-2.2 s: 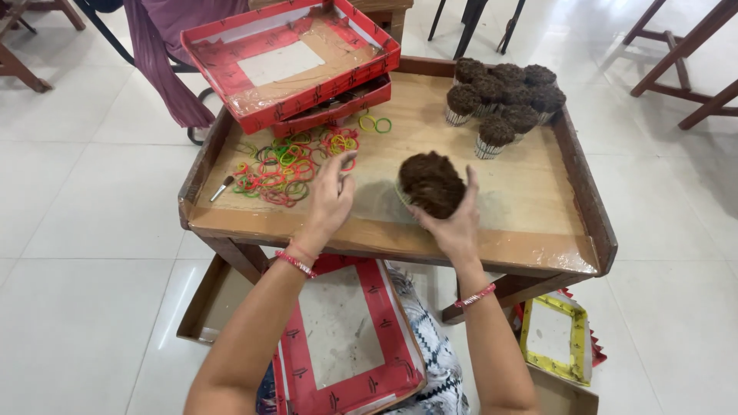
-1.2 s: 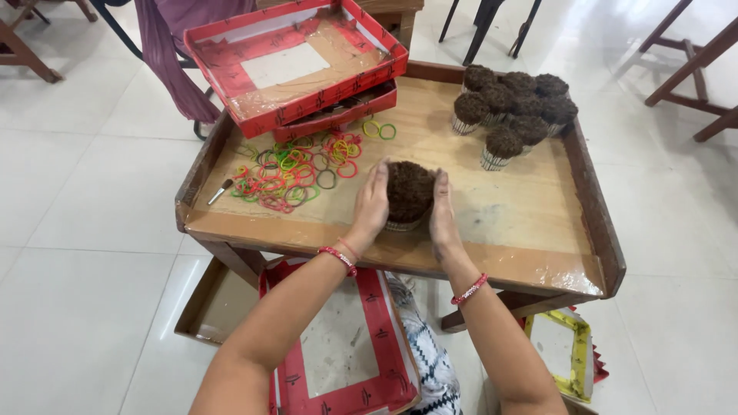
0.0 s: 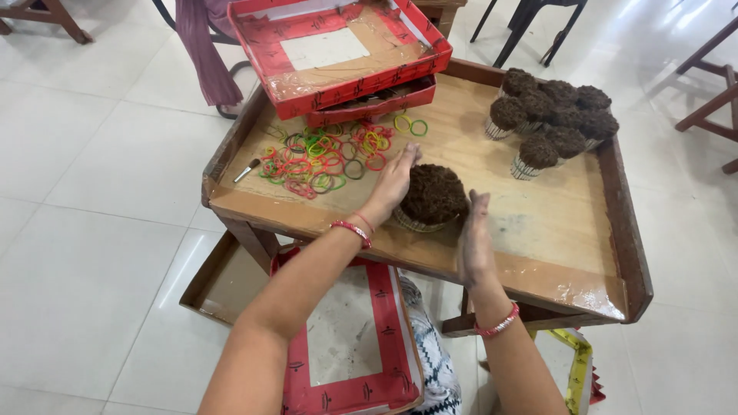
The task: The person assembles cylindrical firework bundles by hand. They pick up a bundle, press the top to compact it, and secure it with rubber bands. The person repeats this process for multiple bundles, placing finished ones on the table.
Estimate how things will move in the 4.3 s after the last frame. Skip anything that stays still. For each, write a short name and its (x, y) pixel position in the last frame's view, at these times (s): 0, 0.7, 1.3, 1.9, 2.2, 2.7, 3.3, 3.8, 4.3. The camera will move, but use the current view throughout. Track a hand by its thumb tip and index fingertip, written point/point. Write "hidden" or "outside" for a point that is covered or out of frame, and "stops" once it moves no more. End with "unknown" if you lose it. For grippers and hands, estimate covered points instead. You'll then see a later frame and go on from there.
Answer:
large bundle of firework tubes: (431, 198) (429, 200) (425, 204) (440, 203) (440, 203) (440, 203) (446, 209) stops
yellow rubber band: (402, 122) (402, 122) (402, 122) (420, 192) (432, 243) (450, 223) (428, 236) (432, 234) (444, 239)
green rubber band: (419, 128) (419, 128) (419, 128) (419, 128) (419, 128) (419, 128) (419, 128) (423, 182) (428, 258)
left hand: (407, 145)/(416, 141) (417, 238)/(418, 156) (422, 241)/(423, 156) (401, 160)/(405, 154) (418, 243)/(424, 223) (395, 241)/(435, 223) (403, 187)/(417, 177) (425, 149)/(428, 146) (414, 253)/(420, 231)
right hand: (487, 200)/(470, 190) (429, 236)/(453, 179) (436, 245)/(463, 188) (484, 221)/(493, 198) (434, 252)/(452, 223) (473, 267)/(477, 235) (461, 249)/(475, 204) (459, 248)/(480, 209) (451, 277)/(452, 256)

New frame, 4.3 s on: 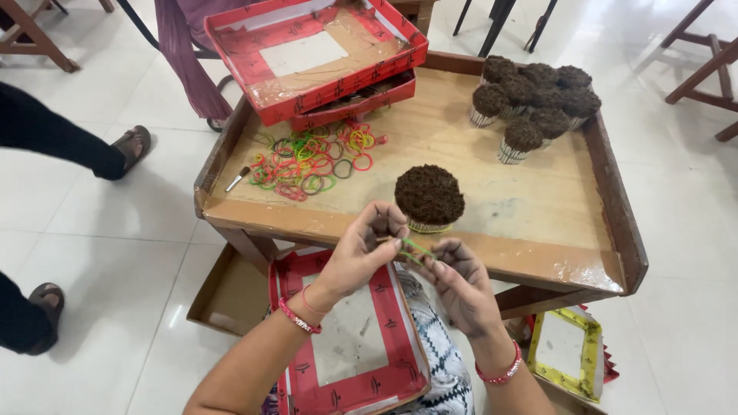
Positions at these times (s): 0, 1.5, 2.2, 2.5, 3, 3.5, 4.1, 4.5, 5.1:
large bundle of firework tubes: (429, 198) (415, 185) (416, 194) (434, 185) (426, 189) (436, 159) (435, 171) (434, 177) (456, 263)
red rubber band: (362, 163) (362, 163) (362, 163) (362, 163) (362, 163) (362, 163) (362, 163) (363, 160) (419, 227)
left hand: (398, 244)/(402, 222) (368, 189)/(370, 176) (395, 200)/(405, 157) (388, 187)/(385, 153) (384, 201)/(389, 163) (367, 185)/(367, 159) (378, 194)/(386, 182) (355, 159)/(358, 148) (405, 224)/(413, 203)
right hand: (438, 265)/(438, 243) (409, 214)/(431, 146) (412, 229)/(429, 151) (425, 217)/(450, 146) (416, 200)/(480, 132) (418, 193)/(451, 126) (426, 199)/(453, 140) (424, 198)/(455, 143) (513, 267)/(447, 220)

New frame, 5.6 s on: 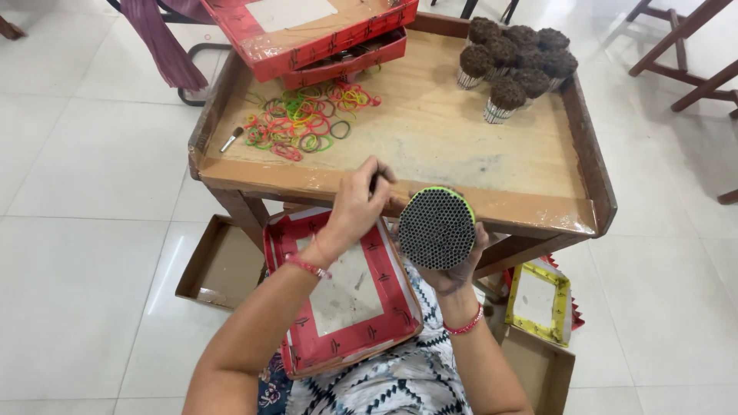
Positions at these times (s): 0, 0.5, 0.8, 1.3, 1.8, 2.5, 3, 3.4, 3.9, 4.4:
large bundle of firework tubes: (437, 228) (440, 216) (440, 224) (437, 231) (431, 232) (425, 236) (436, 235) (431, 233) (423, 238) (422, 246)
red rubber band: (383, 155) (352, 139) stops
left hand: (383, 179)/(386, 180) (450, 255)/(421, 167) (448, 264)/(426, 175) (442, 266)/(433, 183) (424, 271)/(408, 181) (420, 271)/(393, 179) (445, 279)/(399, 197) (430, 281)/(404, 189) (410, 285)/(407, 187) (390, 280)/(400, 181)
right hand: (483, 223)/(430, 195) (490, 223)/(447, 194) (479, 222)/(443, 199) (477, 228)/(439, 202) (478, 224)/(441, 203) (483, 242)/(429, 198) (480, 240)/(446, 196) (482, 233)/(439, 201) (472, 230)/(432, 206) (467, 231)/(426, 213)

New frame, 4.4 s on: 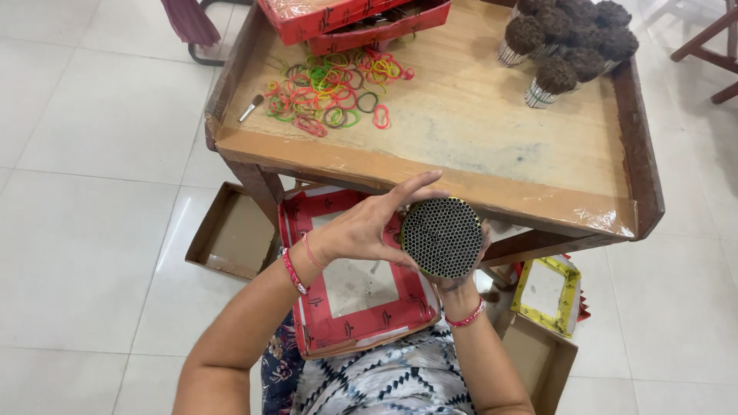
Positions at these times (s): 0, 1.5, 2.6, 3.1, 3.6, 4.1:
large bundle of firework tubes: (442, 237) (449, 232) (427, 251) (422, 261) (425, 253) (433, 235)
left hand: (413, 276)/(435, 171) (431, 274)/(397, 218) (397, 290)/(410, 185) (387, 286)/(413, 191) (405, 307)/(407, 209) (428, 294)/(407, 200)
right hand: (491, 226)/(449, 204) (500, 232)/(435, 185) (469, 231)/(416, 212) (460, 230)/(399, 229) (463, 232)/(408, 221) (477, 241)/(436, 199)

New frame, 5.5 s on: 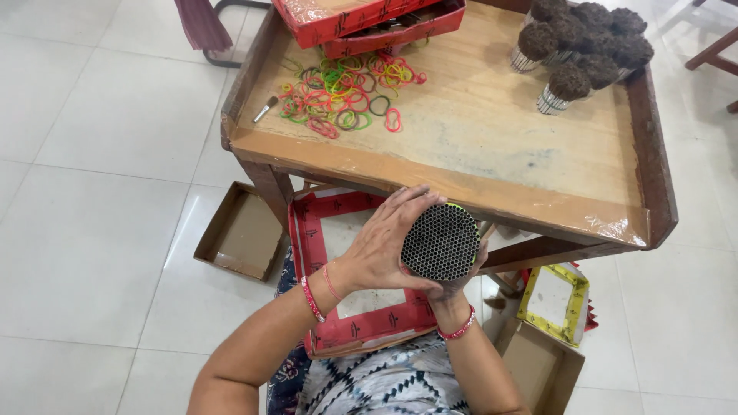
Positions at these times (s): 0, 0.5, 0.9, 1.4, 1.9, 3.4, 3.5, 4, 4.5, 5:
large bundle of firework tubes: (441, 242) (437, 247) (436, 247) (436, 241) (433, 245) (443, 236) (442, 241) (434, 242) (431, 245) (427, 250)
left hand: (440, 288)/(434, 196) (433, 289)/(450, 204) (431, 294)/(453, 202) (433, 287)/(422, 198) (430, 287)/(429, 203) (434, 273)/(404, 207) (433, 280)/(402, 198) (429, 289)/(429, 203) (428, 292)/(431, 199) (417, 294)/(448, 209)
right hand: (488, 240)/(449, 211) (479, 236)/(438, 211) (478, 233)/(439, 205) (483, 232)/(447, 208) (481, 235)/(442, 210) (497, 235)/(452, 195) (496, 237)/(447, 196) (483, 238)/(439, 210) (477, 234)/(431, 206) (467, 233)/(429, 208)

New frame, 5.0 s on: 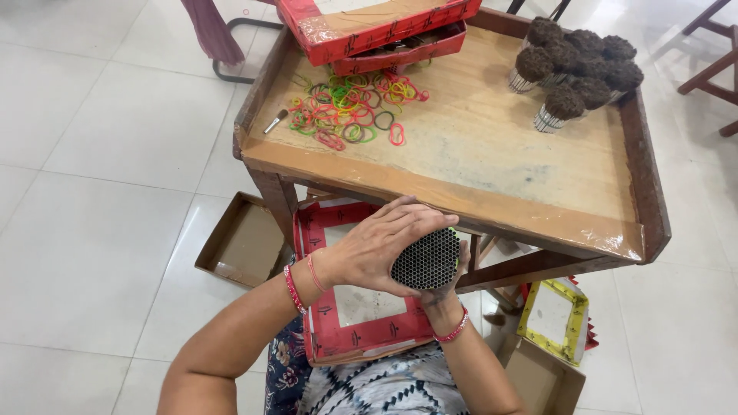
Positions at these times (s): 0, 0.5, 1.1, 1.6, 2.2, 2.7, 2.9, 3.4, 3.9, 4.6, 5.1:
large bundle of firework tubes: (428, 257) (438, 245) (435, 249) (504, 176) (485, 141) (480, 149) (475, 152) (474, 137) (477, 140) (463, 250) (456, 247)
red rubber band: (397, 134) (397, 134) (397, 134) (397, 134) (397, 134) (397, 134) (397, 134) (397, 134) (404, 165) (416, 212) (435, 248)
left hand: (418, 298)/(449, 215) (423, 297)/(425, 201) (424, 289)/(429, 208) (409, 254)/(388, 177) (385, 225)/(385, 195) (416, 201)/(419, 176) (410, 206)/(414, 184) (372, 177)/(374, 161) (399, 147)/(407, 136) (402, 210)/(402, 204) (428, 270)/(429, 205)
right hand: (466, 242)/(430, 217) (487, 237)/(439, 208) (483, 241)/(446, 217) (510, 186)/(510, 131) (466, 166)/(495, 112) (462, 166)/(482, 118) (458, 173)/(482, 114) (461, 162)/(493, 102) (459, 164)/(481, 115) (522, 252)/(453, 211) (481, 261)/(457, 232)

